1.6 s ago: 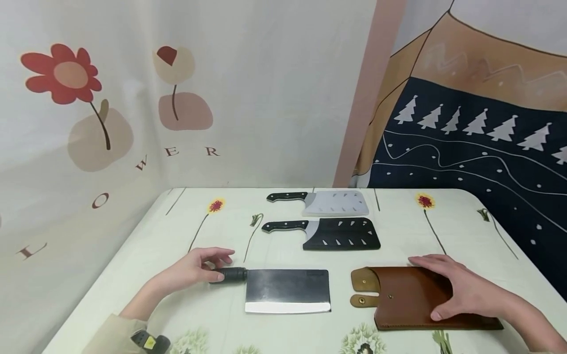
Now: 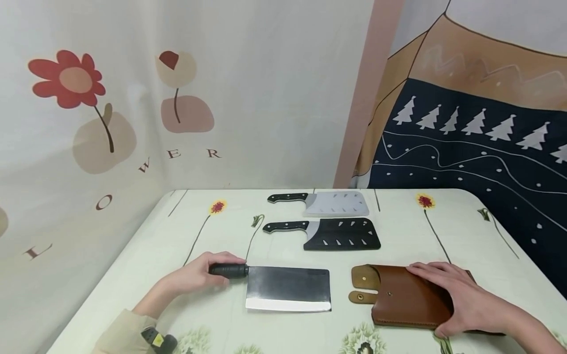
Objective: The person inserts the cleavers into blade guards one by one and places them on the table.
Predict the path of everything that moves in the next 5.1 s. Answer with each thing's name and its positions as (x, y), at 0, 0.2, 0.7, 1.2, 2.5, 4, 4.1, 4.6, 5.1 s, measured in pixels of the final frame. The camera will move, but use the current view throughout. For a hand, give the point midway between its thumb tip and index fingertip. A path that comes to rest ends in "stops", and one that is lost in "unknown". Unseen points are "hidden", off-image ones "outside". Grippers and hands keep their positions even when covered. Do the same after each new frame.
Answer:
rectangular steel cleaver with black handle: (281, 286) (281, 287) (283, 283) (291, 264) (306, 262) (307, 261) (307, 261) (304, 261) (301, 260)
brown leather sheath: (415, 296) (414, 295) (407, 284) (395, 272) (378, 264) (364, 263) (362, 262) (358, 266) (353, 267)
left hand: (229, 275) (230, 277) (231, 270) (237, 256) (255, 252) (274, 252) (275, 252) (279, 253) (281, 255)
right hand: (410, 300) (409, 299) (402, 289) (389, 277) (372, 269) (355, 267) (354, 266) (349, 269) (342, 270)

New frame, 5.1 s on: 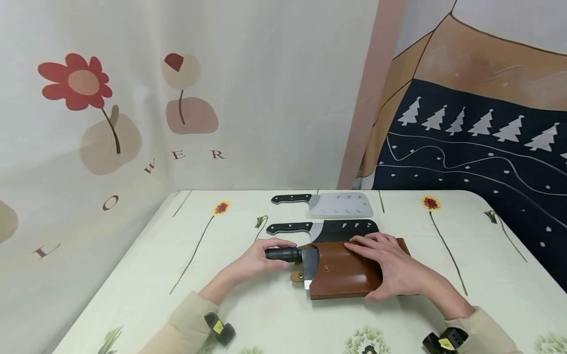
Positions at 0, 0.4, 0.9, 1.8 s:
right hand: (345, 272) (342, 272) (339, 274) (340, 282)

